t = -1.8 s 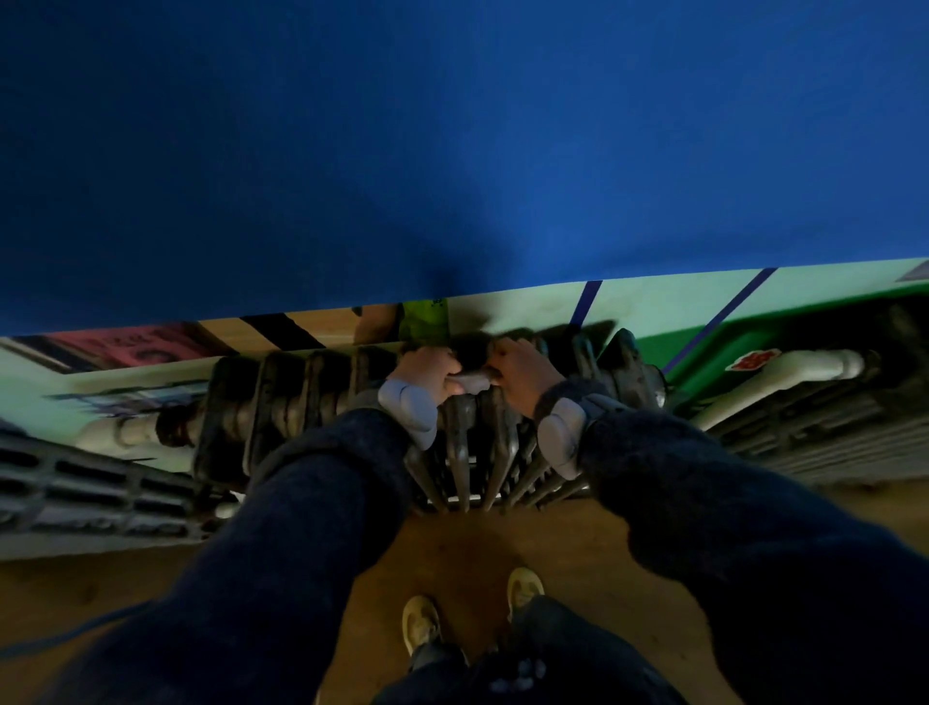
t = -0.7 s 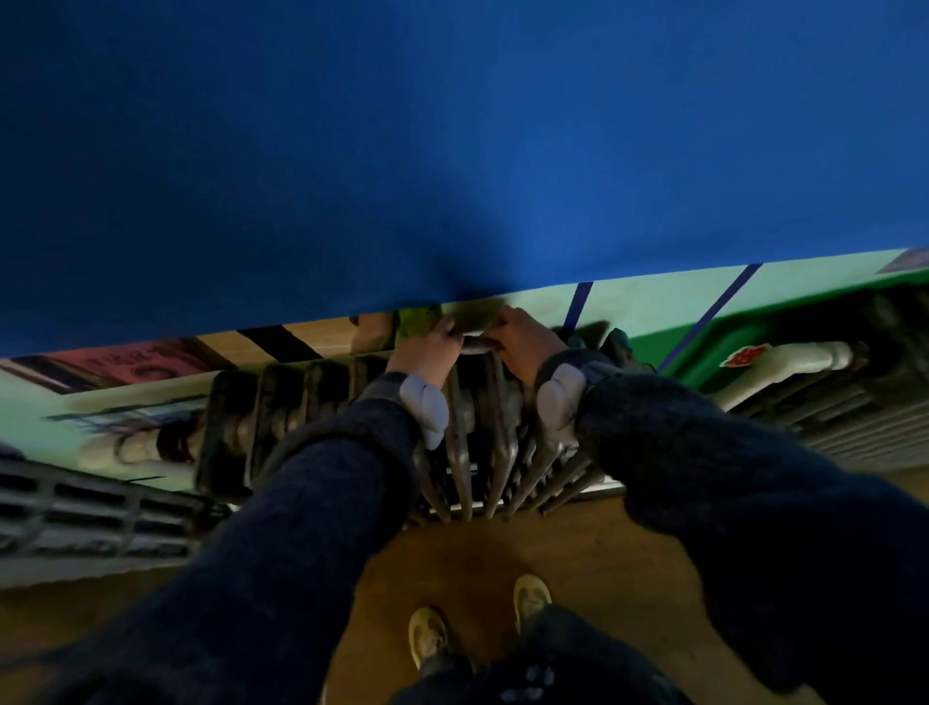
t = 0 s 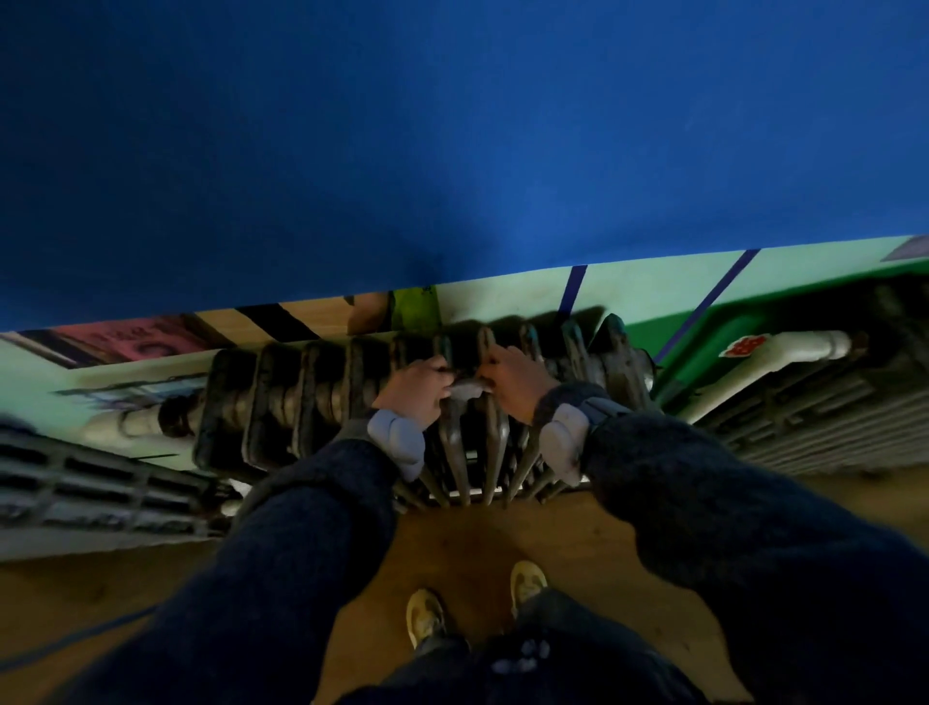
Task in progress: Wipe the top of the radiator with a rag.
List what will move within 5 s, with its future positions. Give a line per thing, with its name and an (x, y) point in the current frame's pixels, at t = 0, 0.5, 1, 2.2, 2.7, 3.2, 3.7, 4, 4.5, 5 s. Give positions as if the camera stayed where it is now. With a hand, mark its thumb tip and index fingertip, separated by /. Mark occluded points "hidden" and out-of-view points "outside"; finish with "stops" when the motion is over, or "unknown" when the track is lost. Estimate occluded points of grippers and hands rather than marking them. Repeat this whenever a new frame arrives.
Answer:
small gray rag: (466, 388) (481, 452) (521, 318) (520, 423) (507, 317) (509, 342) (517, 396) (521, 417) (546, 376) (550, 327)
left hand: (446, 380)/(444, 381) (463, 447)/(453, 451) (493, 312)/(502, 301) (500, 416)/(490, 416) (477, 319)/(488, 305) (482, 339)/(498, 316) (487, 394)/(506, 369) (487, 417)/(509, 398) (522, 364)/(525, 354) (538, 324)/(529, 304)
right hand: (490, 379)/(474, 371) (499, 447)/(499, 444) (550, 309)/(523, 300) (544, 413)/(530, 409) (529, 316)/(508, 304) (534, 335)/(505, 309) (538, 390)/(516, 363) (548, 413)/(517, 382) (571, 370)/(555, 358) (556, 308)/(551, 297)

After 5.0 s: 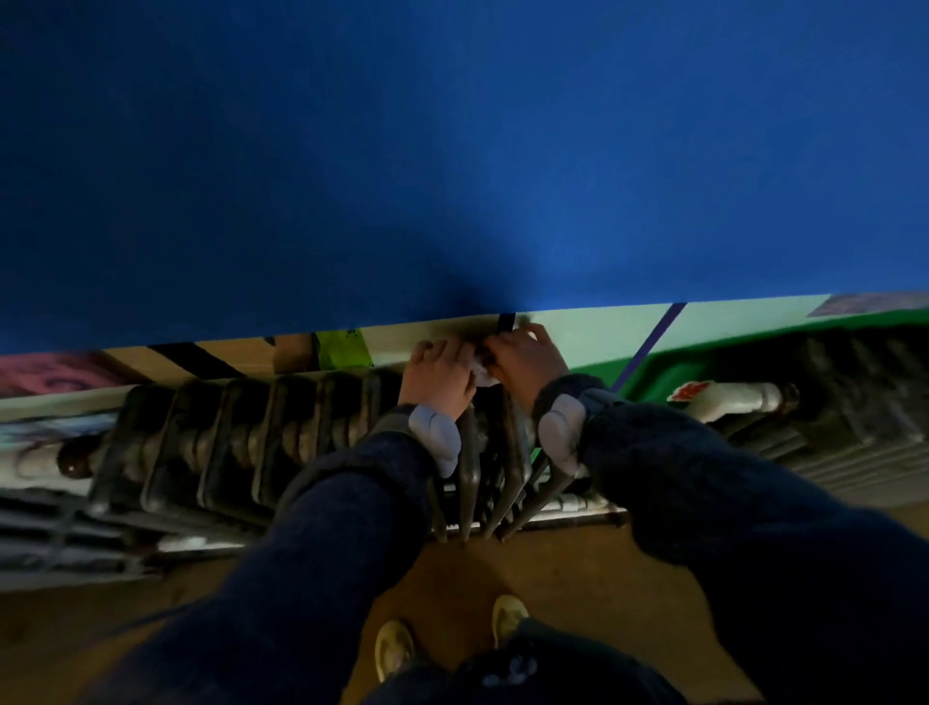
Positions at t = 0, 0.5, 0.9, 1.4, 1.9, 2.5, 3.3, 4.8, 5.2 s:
small gray rag: (482, 374) (480, 396) (480, 435) (489, 451) (483, 392) (483, 400) (493, 437) (528, 457) (525, 410)
left hand: (469, 371)/(462, 349) (447, 423)/(449, 413) (454, 426)/(455, 429) (445, 459)/(454, 448) (448, 400)/(450, 403) (475, 421)/(459, 398) (465, 455)/(470, 433) (503, 471)/(504, 448) (501, 435)/(493, 422)
right hand: (488, 355)/(486, 342) (495, 381)/(488, 371) (509, 433)/(507, 440) (524, 458)/(508, 446) (517, 408)/(501, 386) (494, 412)/(505, 403) (516, 436)/(508, 433) (566, 467)/(544, 445) (549, 414)/(535, 408)

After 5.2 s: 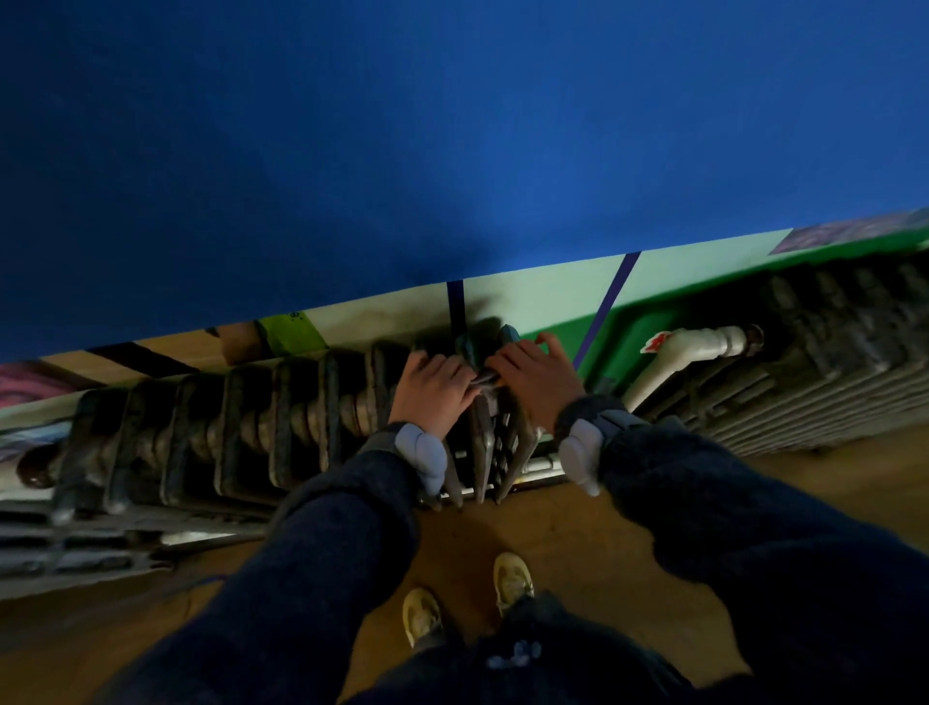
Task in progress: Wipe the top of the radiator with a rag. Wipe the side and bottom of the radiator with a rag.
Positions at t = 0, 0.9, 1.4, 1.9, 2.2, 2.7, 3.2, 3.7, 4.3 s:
small gray rag: (485, 378) (488, 394) (495, 421) (502, 449) (495, 458) (506, 444) (504, 437) stops
left hand: (463, 404)/(453, 393) (473, 392)/(466, 388) (465, 445)/(469, 425) (475, 463)/(472, 441) (469, 476)/(467, 453) (483, 471)/(480, 449) (492, 446)/(482, 428) (497, 444)/(489, 422) (491, 447)/(491, 425)
right hand: (507, 380)/(495, 375) (514, 393)/(501, 381) (532, 435)/(513, 416) (537, 464)/(518, 440) (529, 470)/(512, 446) (525, 448)/(521, 428) (524, 430)/(513, 416) (515, 442)/(507, 421) (515, 438)/(505, 411)

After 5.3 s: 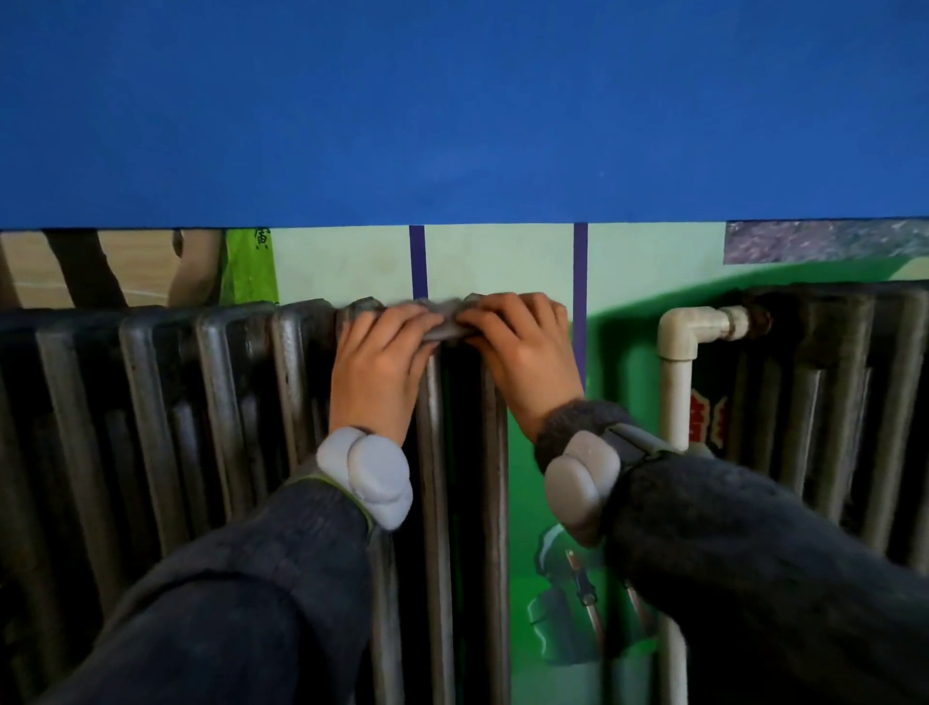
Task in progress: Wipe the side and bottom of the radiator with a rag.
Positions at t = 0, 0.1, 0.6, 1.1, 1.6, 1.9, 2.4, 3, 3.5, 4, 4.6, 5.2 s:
small gray rag: (449, 321) (454, 357) (457, 381) (457, 417) (462, 451) (457, 379) (463, 501) (464, 480) (467, 474) (468, 507) (475, 494) (468, 586)
left hand: (427, 331)/(430, 316) (425, 367)/(430, 347) (436, 381)/(436, 369) (428, 418)/(448, 409) (446, 452)/(446, 442) (440, 386)/(444, 370) (448, 504)/(449, 491) (438, 490)/(449, 471) (443, 482)/(450, 463) (440, 512)/(449, 497) (454, 502)/(455, 482) (447, 593)/(455, 578)
right hand: (471, 325)/(465, 309) (474, 360)/(464, 335) (475, 381)/(472, 362) (479, 417)/(474, 407) (487, 441)/(481, 429) (479, 377)/(476, 366) (479, 499)/(480, 484) (485, 479)/(480, 459) (488, 471)/(485, 451) (489, 500)/(485, 481) (495, 489)/(493, 467) (491, 581)/(488, 559)

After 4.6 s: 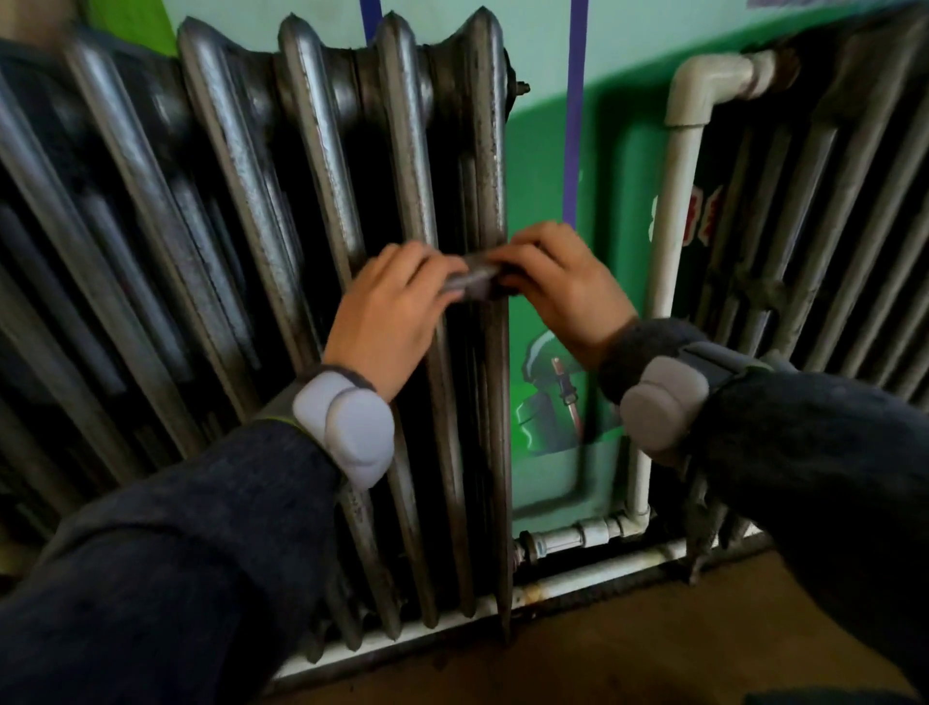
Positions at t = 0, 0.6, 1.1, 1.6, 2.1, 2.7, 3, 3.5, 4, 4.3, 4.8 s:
small gray rag: (475, 276) (469, 377) (456, 269) (469, 366) (468, 300) (474, 388) (462, 360) (478, 440) (470, 386) (479, 452) (470, 382)
left hand: (455, 281)/(451, 267) (450, 384)/(457, 371) (429, 280)/(428, 265) (440, 370)/(447, 359) (445, 315)/(445, 301) (446, 400)/(452, 385) (442, 375)/(440, 360) (463, 456)/(459, 447) (443, 404)/(450, 389) (455, 462)/(461, 455) (445, 403)/(447, 387)
right hand: (498, 267)/(492, 249) (492, 370)/(486, 355) (485, 261)/(479, 245) (493, 368)/(489, 354) (500, 297)/(492, 278) (500, 389)/(495, 374) (493, 355)/(484, 340) (503, 432)/(492, 419) (495, 382)/(489, 367) (502, 449)/(494, 436) (499, 382)/(491, 367)

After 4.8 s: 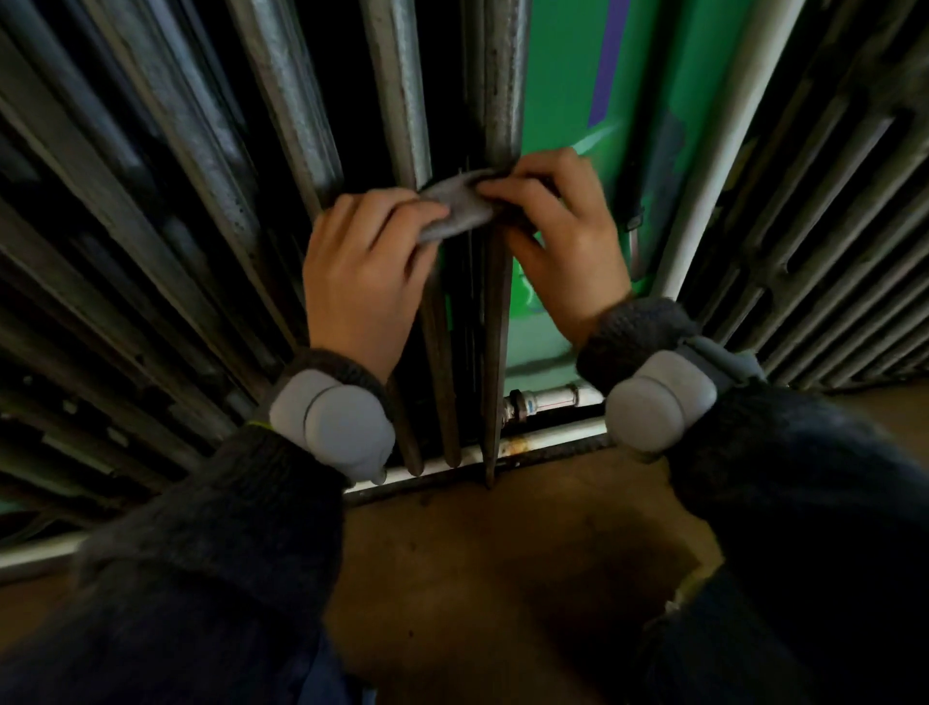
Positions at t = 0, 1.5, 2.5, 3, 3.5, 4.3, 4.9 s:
small gray rag: (460, 204) (470, 358) (471, 350) (472, 382) (468, 323) (471, 357) (474, 441)
left hand: (423, 232)/(427, 209) (441, 378)/(449, 368) (443, 367)/(449, 360) (449, 393)/(453, 390) (437, 325)/(439, 327) (448, 369)/(454, 361) (454, 450)/(457, 444)
right hand: (503, 204)/(491, 182) (490, 359)/(496, 345) (495, 344)/(493, 331) (497, 382)/(487, 378) (502, 330)/(491, 312) (507, 363)/(492, 339) (500, 448)/(490, 429)

